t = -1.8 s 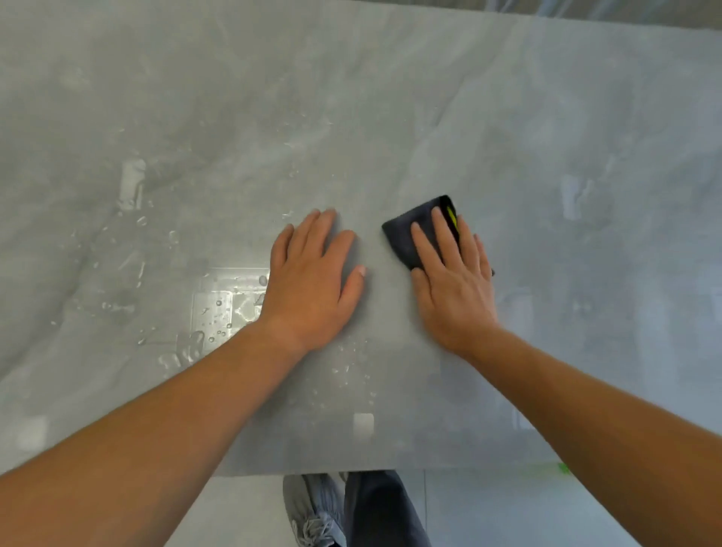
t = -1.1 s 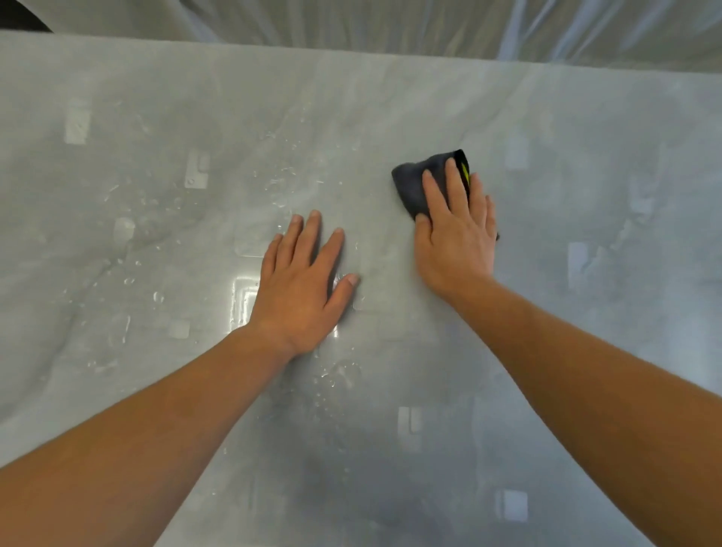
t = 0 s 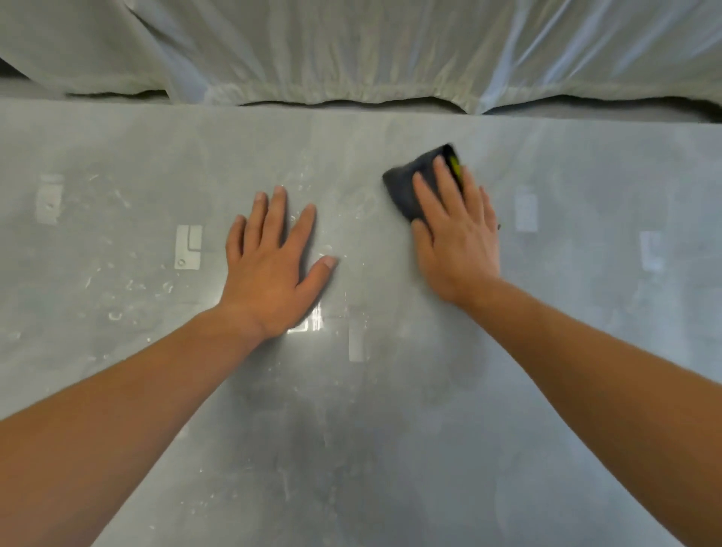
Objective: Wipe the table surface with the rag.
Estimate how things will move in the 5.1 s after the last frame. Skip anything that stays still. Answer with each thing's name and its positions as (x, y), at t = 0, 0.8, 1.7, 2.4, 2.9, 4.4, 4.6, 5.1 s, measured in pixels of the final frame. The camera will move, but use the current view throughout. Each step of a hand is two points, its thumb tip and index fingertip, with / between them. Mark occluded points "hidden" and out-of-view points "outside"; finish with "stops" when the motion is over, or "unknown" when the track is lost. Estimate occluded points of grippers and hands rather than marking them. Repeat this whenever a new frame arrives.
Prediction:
dark gray rag with yellow stripe: (428, 186) (385, 124) (367, 223) (378, 278) (389, 308) (378, 483) outside outside
left hand: (329, 253)/(308, 202) (326, 253)/(307, 199) (314, 308)/(295, 245) (305, 362)/(288, 299) (315, 425)/(285, 349) outside/(236, 461) outside/(233, 463) outside/(207, 467)
right hand: (419, 218)/(421, 176) (369, 154)/(378, 111) (357, 259)/(363, 215) (375, 313)/(374, 268) (382, 338)/(386, 292) (365, 516)/(376, 465) outside outside

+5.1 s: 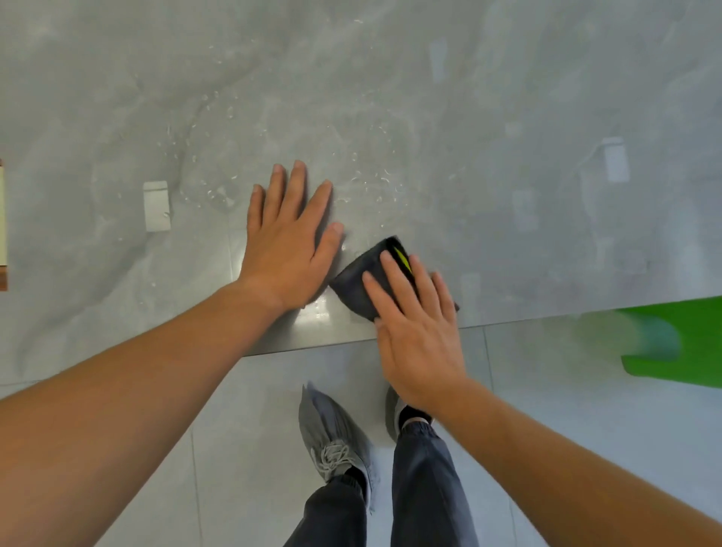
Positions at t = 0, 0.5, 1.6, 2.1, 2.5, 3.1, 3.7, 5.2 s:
dark gray rag with yellow stripe: (377, 280) (380, 231) (375, 130) (380, 81) (365, 41) outside outside outside
left hand: (336, 220)/(323, 178) (325, 212)/(318, 168) (321, 186)/(317, 180) (310, 64)/(295, 37) (303, 37)/outside outside outside (254, 21)/outside
right hand: (381, 320)/(370, 276) (386, 267)/(373, 225) (383, 162)/(369, 126) (387, 111)/(377, 77) (368, 77)/(361, 41) (373, 22)/outside outside outside

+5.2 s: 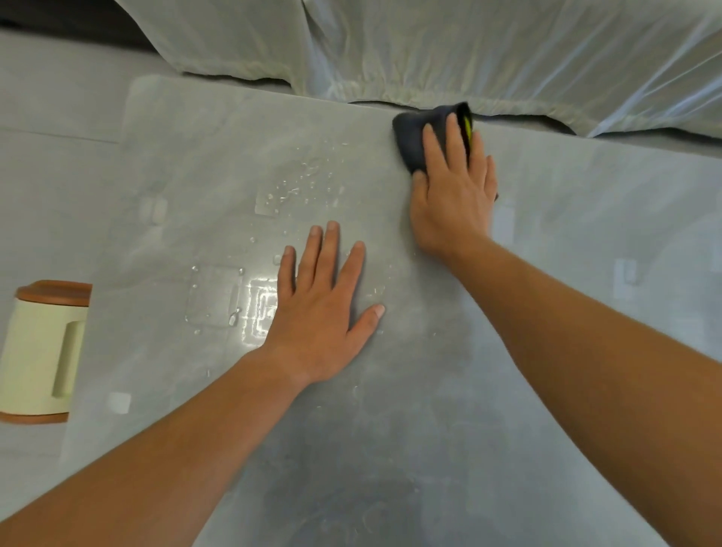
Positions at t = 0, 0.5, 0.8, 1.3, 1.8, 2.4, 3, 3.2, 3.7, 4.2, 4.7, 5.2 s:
dark gray rag with yellow stripe: (435, 141) (420, 200) (430, 221) (431, 260) (414, 291) (388, 393) (368, 501) (407, 463) (399, 520) (341, 529) (321, 480) (338, 419)
left hand: (378, 299)/(355, 237) (378, 300)/(345, 232) (352, 327)/(337, 261) (337, 346)/(319, 277) (325, 416)/(314, 345) (313, 473)/(287, 401) (303, 512)/(281, 438) (306, 516)/(281, 440) outside/(258, 468) outside/(238, 494) outside/(226, 488) outside/(223, 483)
right hand: (418, 174)/(427, 129) (411, 233)/(416, 189) (425, 257)/(426, 213) (423, 292)/(430, 247) (406, 322)/(413, 276) (380, 434)/(383, 384) outside/(362, 496) (405, 501)/(406, 450) outside/(402, 502) outside/(343, 510) (307, 512)/(320, 461) (318, 449)/(337, 397)

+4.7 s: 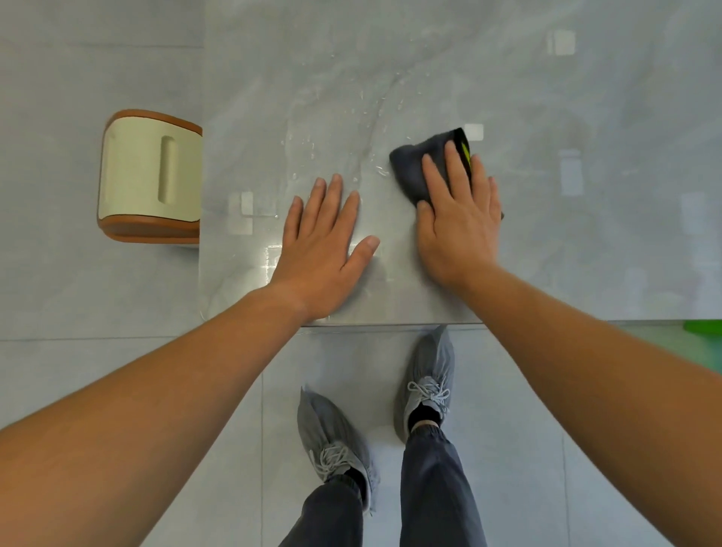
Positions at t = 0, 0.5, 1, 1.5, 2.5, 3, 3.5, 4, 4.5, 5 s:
dark gray rag with yellow stripe: (434, 167) (442, 115) (437, 86) (429, 44) outside outside outside outside outside outside
left hand: (370, 235)/(351, 186) (364, 221)/(348, 182) (362, 172)/(337, 133) (361, 135)/(336, 90) (341, 0)/outside outside outside outside outside outside
right hand: (424, 200)/(430, 156) (426, 146)/(436, 102) (431, 122)/(432, 80) (424, 80)/(423, 40) outside outside outside outside outside outside

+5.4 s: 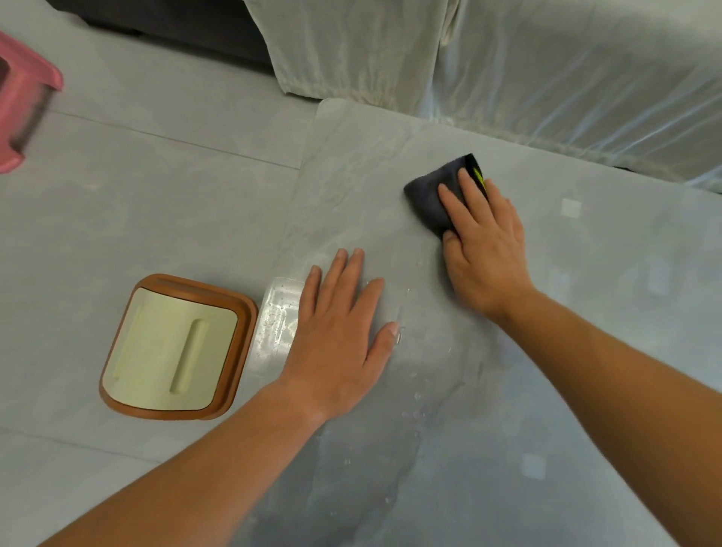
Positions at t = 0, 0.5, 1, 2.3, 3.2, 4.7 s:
dark gray rag with yellow stripe: (448, 195) (448, 230) (437, 302) outside outside (391, 285)
left hand: (392, 318)/(378, 275) (376, 355)/(357, 292) (355, 431)/(337, 364) outside/(308, 488) outside/(273, 505) (337, 346)/(323, 284)
right hand: (450, 230)/(446, 187) (442, 268)/(444, 221) (433, 343)/(435, 292) outside outside (391, 328)/(386, 282)

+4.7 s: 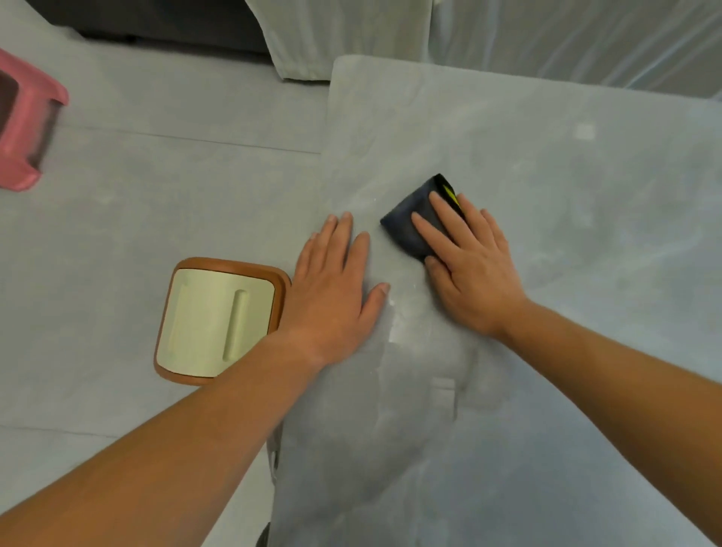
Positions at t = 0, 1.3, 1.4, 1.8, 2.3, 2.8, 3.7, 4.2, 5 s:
dark gray rag with yellow stripe: (425, 219) (352, 87) (381, 80) (370, 168) (354, 154) (386, 165) (354, 240) (366, 290) (417, 429)
left hand: (383, 278)/(361, 226) (389, 244)/(368, 193) (387, 243)/(365, 192) (366, 325)/(360, 283) (377, 335)/(356, 279) (375, 337)/(354, 277) (364, 454)/(342, 395) (351, 522)/(332, 455) (349, 528)/(329, 458)
right hand: (430, 258)/(419, 218) (368, 114)/(350, 79) (390, 109)/(381, 70) (390, 197)/(367, 165) (366, 184)/(352, 147) (399, 194)/(383, 158) (365, 272)/(351, 230) (384, 328)/(364, 285) (436, 472)/(420, 420)

